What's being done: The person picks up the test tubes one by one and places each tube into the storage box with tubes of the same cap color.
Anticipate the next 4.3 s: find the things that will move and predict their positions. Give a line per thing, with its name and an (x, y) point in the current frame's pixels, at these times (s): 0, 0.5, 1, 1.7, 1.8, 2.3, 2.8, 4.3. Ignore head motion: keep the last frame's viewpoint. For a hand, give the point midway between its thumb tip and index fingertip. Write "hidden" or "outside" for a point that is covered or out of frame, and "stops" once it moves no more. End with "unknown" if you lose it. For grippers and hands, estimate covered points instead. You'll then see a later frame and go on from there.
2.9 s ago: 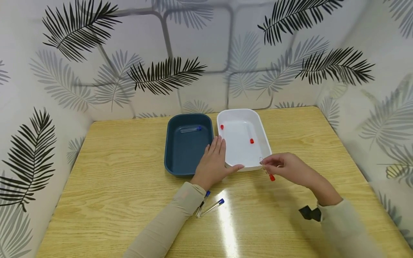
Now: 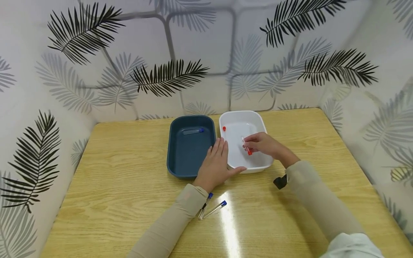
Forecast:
clear test tube with red cap: (247, 145) (243, 149) (241, 152) (240, 152) (240, 152) (239, 152) (237, 154) hidden
right hand: (242, 142) (239, 146) (238, 147) (237, 148) (237, 148) (236, 149) (236, 149) (252, 141)

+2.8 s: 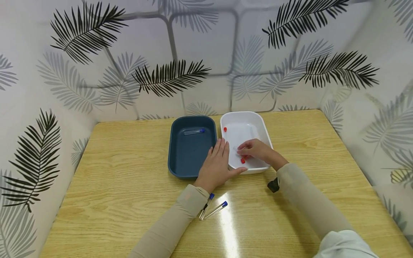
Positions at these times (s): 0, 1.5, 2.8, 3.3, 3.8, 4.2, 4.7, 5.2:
right hand: (237, 149) (253, 142) (210, 155) (209, 158) (209, 158) unknown

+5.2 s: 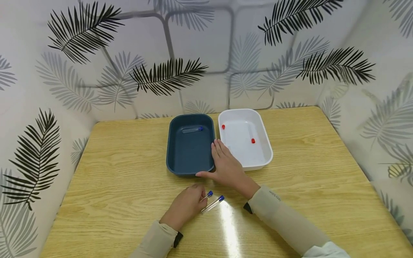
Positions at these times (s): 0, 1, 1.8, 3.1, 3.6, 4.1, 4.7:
clear test tube with blue cap: (202, 199) (190, 174) (183, 137) (194, 119) (195, 127) (194, 133) (194, 137)
left hand: (206, 193) (196, 170) (187, 135) (198, 117) (200, 126) (199, 131) (199, 136)

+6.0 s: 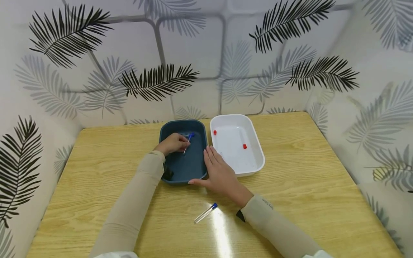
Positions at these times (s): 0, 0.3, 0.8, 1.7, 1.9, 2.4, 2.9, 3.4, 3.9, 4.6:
clear test tube with blue cap: (187, 145) (187, 145) (188, 146) (196, 150) stops
left hand: (192, 143) (192, 143) (193, 144) (192, 134) (192, 130) (192, 127) (185, 148) (185, 178) (189, 194) (201, 203)

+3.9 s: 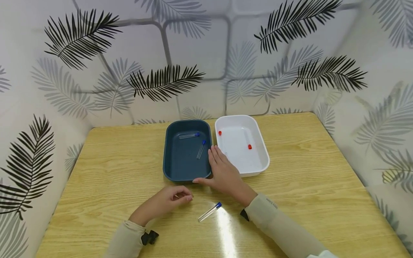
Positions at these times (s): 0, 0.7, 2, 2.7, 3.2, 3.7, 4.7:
clear test tube with blue cap: (210, 212) (210, 212) (215, 216) (217, 216) (216, 216) (216, 219) (202, 193)
left hand: (194, 192) (205, 202) (217, 210) (218, 210) (217, 211) (217, 214) (205, 189)

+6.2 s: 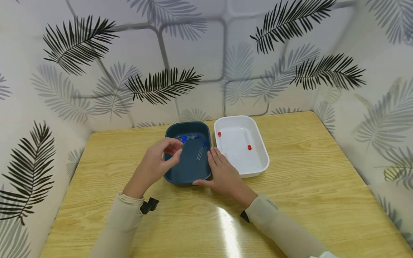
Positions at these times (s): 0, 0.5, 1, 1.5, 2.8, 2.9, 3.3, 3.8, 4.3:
clear test tube with blue cap: (180, 150) (181, 140) (184, 135) (187, 130) (190, 133) (189, 135) (191, 141) (189, 147) (189, 147)
left hand: (185, 148) (186, 139) (188, 134) (191, 130) (194, 132) (194, 134) (195, 139) (193, 145) (193, 145)

